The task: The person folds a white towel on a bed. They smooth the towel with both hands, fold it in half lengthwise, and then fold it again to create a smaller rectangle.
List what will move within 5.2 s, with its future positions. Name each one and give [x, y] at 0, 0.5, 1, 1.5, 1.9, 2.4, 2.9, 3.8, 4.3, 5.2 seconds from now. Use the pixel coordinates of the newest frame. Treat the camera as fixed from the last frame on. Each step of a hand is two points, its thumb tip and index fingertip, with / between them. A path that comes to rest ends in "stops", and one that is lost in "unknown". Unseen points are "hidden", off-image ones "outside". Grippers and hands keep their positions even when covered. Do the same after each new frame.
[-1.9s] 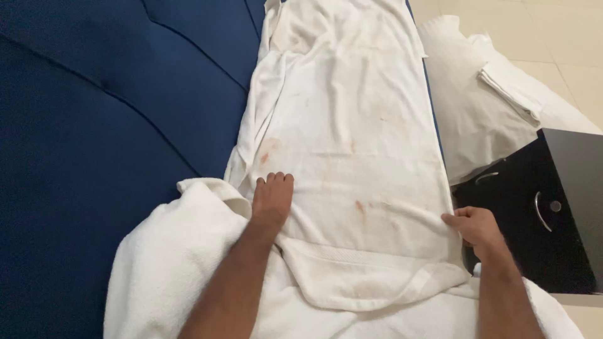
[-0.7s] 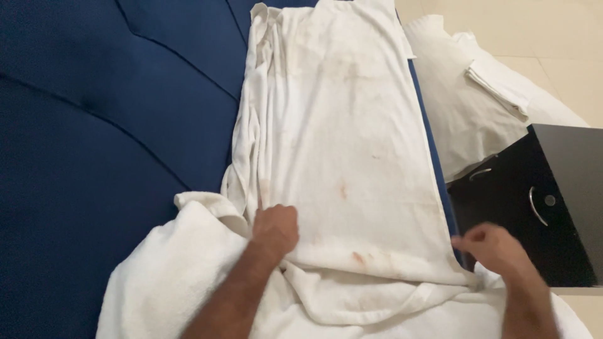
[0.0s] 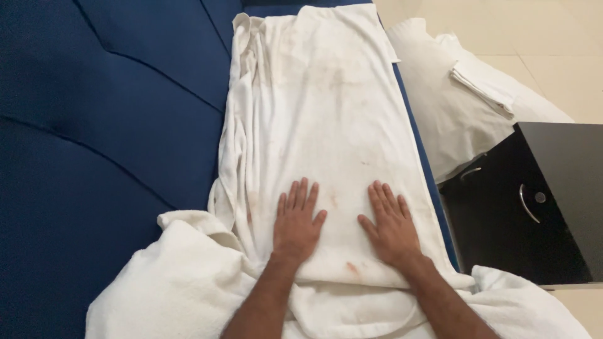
left hand: [325, 212]/[314, 184] [293, 200]/[267, 179] [346, 210]/[342, 181] [297, 184]/[274, 162] [332, 193]/[321, 168] [316, 169]/[308, 146] [294, 166]/[270, 148] [314, 161]/[302, 139] [305, 181]/[290, 157] [348, 213]/[341, 185]
right hand: [362, 218]/[374, 186] [386, 205]/[410, 182] [355, 206]/[358, 179] [383, 189]/[398, 166] [365, 191]/[371, 166] [361, 173]/[373, 148] [387, 171]/[407, 151] [372, 160]/[386, 137] [389, 181]/[406, 157] [357, 206]/[361, 177]

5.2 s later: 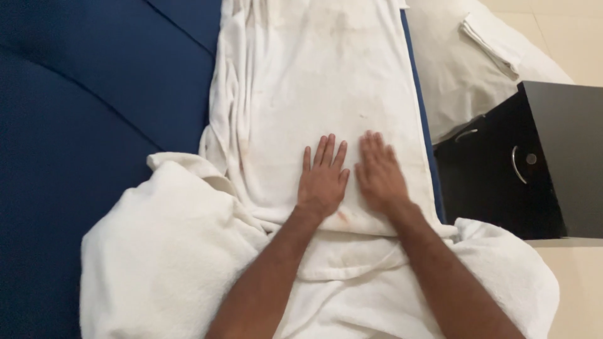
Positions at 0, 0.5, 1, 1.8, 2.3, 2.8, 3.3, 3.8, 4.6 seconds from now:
stained white towel: [322, 118] [326, 120] [331, 116] [329, 114] [332, 116] [332, 122] [340, 130] [336, 140] [333, 133]
left hand: [348, 171]/[343, 142] [324, 157]/[310, 131] [316, 158]/[287, 136] [301, 155]/[288, 132] [270, 161]/[262, 149] [269, 155]/[272, 148] [283, 189]/[285, 188] [275, 227]/[277, 218] [331, 177]/[326, 145]
right hand: [357, 165]/[364, 137] [380, 159]/[401, 136] [398, 158]/[427, 142] [403, 162]/[425, 144] [420, 161]/[430, 168] [429, 168]/[442, 151] [441, 219]/[435, 198] [430, 238]/[431, 230] [357, 180]/[375, 147]

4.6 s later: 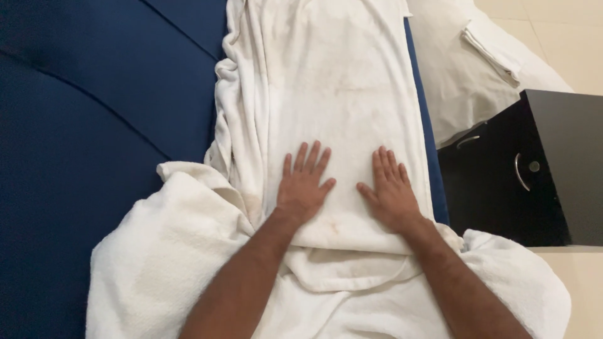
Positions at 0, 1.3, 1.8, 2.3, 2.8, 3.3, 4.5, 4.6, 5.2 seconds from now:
left hand: [333, 181]/[328, 149] [349, 177]/[349, 146] [319, 152]/[303, 125] [341, 159]/[327, 131] [349, 159]/[346, 132] [321, 146]/[301, 121] [339, 153]/[317, 127] [339, 153]/[317, 127] [348, 157]/[337, 130]
right hand: [359, 184]/[378, 151] [362, 175]/[371, 145] [382, 158]/[400, 134] [396, 152]/[422, 133] [371, 155]/[387, 130] [389, 151]/[411, 129] [388, 147]/[410, 127] [386, 148]/[410, 128] [364, 156]/[376, 130]

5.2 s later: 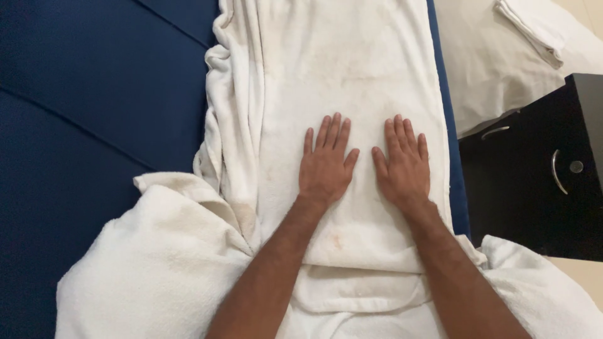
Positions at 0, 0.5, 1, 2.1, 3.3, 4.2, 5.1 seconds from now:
left hand: [357, 151]/[346, 119] [350, 146]/[324, 115] [362, 156]/[366, 126] [345, 140]/[316, 112] [345, 136]/[311, 107] [350, 140]/[337, 109] [361, 147]/[357, 116]
right hand: [375, 150]/[391, 120] [382, 144]/[408, 119] [370, 153]/[370, 127] [386, 142]/[413, 118] [387, 139]/[418, 113] [384, 138]/[400, 110] [373, 144]/[383, 115]

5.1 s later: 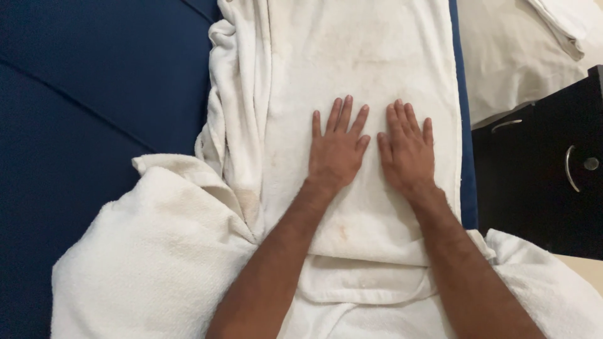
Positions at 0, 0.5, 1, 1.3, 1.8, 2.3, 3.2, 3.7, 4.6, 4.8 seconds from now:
left hand: [368, 138]/[365, 106] [344, 121]/[327, 91] [372, 122]/[374, 93] [361, 112]/[351, 81] [346, 110]/[320, 81] [374, 115]/[371, 82] [345, 104]/[303, 69] [345, 102]/[309, 70] [333, 95]/[304, 68] [361, 104]/[349, 71]
right hand: [381, 135]/[392, 105] [406, 128]/[429, 103] [382, 123]/[383, 95] [386, 117]/[401, 88] [405, 116]/[430, 91] [381, 113]/[392, 83] [405, 113]/[436, 87] [403, 109]/[417, 80] [416, 101]/[444, 76] [388, 103]/[400, 74]

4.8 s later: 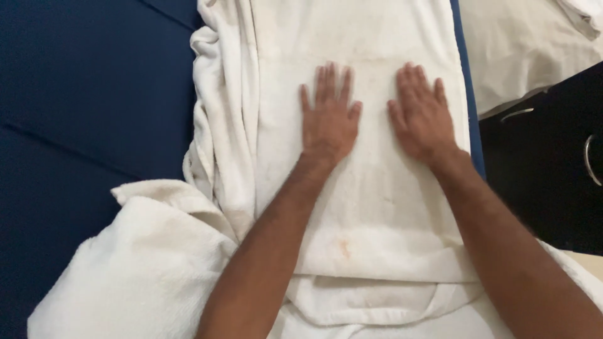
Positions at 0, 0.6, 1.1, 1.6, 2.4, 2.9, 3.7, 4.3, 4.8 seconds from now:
stained white towel: [344, 122] [344, 117] [351, 109] [352, 102] [349, 95] [349, 107] [370, 120] [363, 126] [349, 116]
left hand: [360, 104]/[345, 68] [345, 93]/[328, 59] [336, 112]/[317, 77] [331, 132]/[308, 95] [302, 184]/[292, 168] [305, 168]/[305, 155] [391, 226]/[387, 225] [271, 150]/[267, 119] [240, 197]/[235, 195]
right hand: [390, 102]/[403, 68] [413, 91]/[437, 58] [426, 112]/[455, 81] [434, 135]/[463, 105] [436, 174]/[449, 150] [425, 152]/[445, 120] [526, 209]/[523, 198] [433, 159]/[455, 138] [472, 152]/[482, 145]

